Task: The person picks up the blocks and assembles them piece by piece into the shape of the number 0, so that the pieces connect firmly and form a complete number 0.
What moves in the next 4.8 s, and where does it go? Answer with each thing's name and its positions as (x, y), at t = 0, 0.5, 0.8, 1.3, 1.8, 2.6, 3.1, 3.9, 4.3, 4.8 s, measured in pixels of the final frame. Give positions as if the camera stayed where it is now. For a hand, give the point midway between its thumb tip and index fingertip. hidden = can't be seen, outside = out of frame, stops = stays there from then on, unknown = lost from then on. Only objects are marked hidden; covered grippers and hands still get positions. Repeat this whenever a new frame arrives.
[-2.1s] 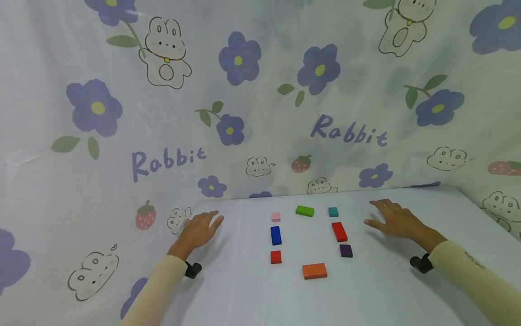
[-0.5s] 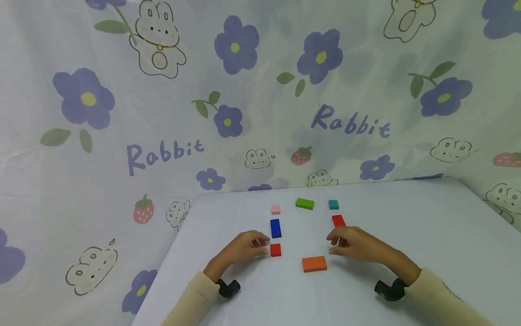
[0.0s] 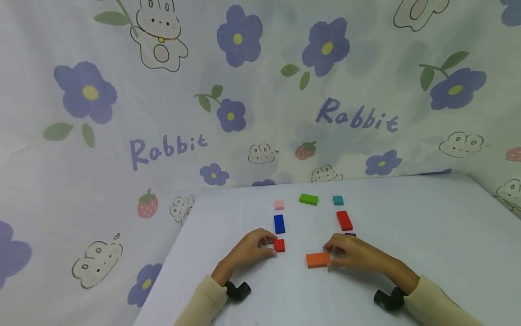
small red square block: (279, 245) (280, 244) (283, 243) (287, 243) (291, 246) (296, 247) stops
left hand: (268, 247) (269, 247) (273, 247) (277, 247) (280, 249) (286, 250) stops
right hand: (318, 261) (318, 263) (317, 262) (316, 261) (315, 261) (315, 261) (316, 261) (315, 260) (325, 245) (351, 234)

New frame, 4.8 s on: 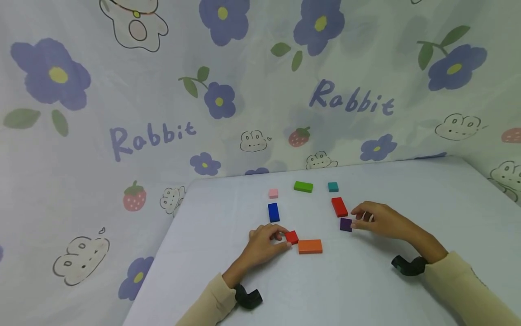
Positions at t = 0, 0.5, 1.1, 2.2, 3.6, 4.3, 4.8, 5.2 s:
purple square block: (346, 225) (346, 224) (347, 222) (327, 231) (325, 235) stops
right hand: (345, 223) (343, 228) (343, 227) (323, 236) (322, 240) stops

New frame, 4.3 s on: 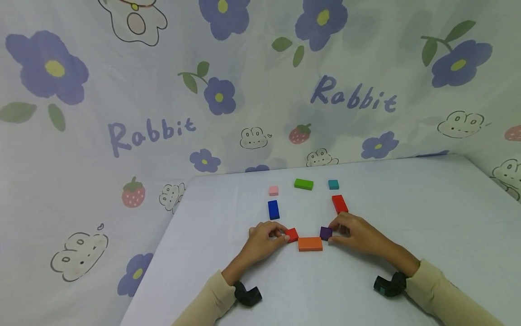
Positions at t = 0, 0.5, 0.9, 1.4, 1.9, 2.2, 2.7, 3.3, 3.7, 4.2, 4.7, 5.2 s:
right hand: (323, 238) (323, 238) (322, 239) (322, 239) (322, 239) (323, 239) (323, 239) (329, 228) (340, 206) (335, 206) (336, 207) (332, 209)

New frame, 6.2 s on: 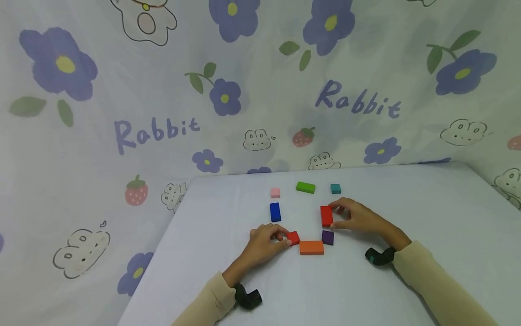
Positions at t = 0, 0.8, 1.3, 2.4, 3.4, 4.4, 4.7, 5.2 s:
left hand: (282, 240) (282, 240) (282, 239) (282, 238) (260, 211) (265, 213) stops

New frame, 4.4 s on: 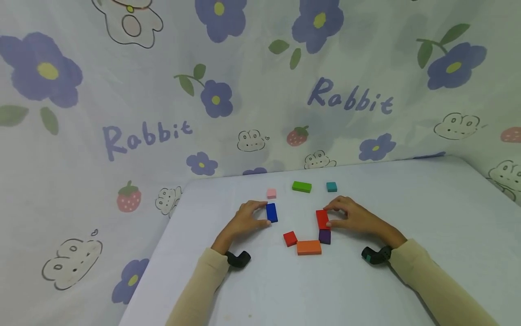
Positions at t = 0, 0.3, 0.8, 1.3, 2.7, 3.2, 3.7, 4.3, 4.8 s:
blue rectangular block: (272, 212) (272, 213) (273, 213) (282, 218) (287, 221) stops
left hand: (260, 214) (261, 215) (262, 215) (271, 219) (274, 219) stops

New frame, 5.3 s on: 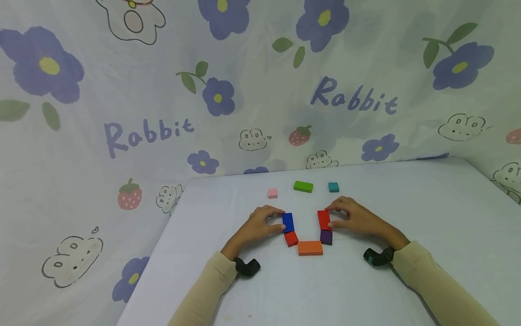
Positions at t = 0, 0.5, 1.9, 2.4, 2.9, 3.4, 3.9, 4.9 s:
pink square block: (273, 194) (273, 194) (273, 193) (273, 193) (273, 194) (280, 198) (287, 206) (289, 207)
left hand: (276, 222) (275, 218) (262, 194) (263, 194) (262, 195) (269, 199) (277, 207) (279, 206)

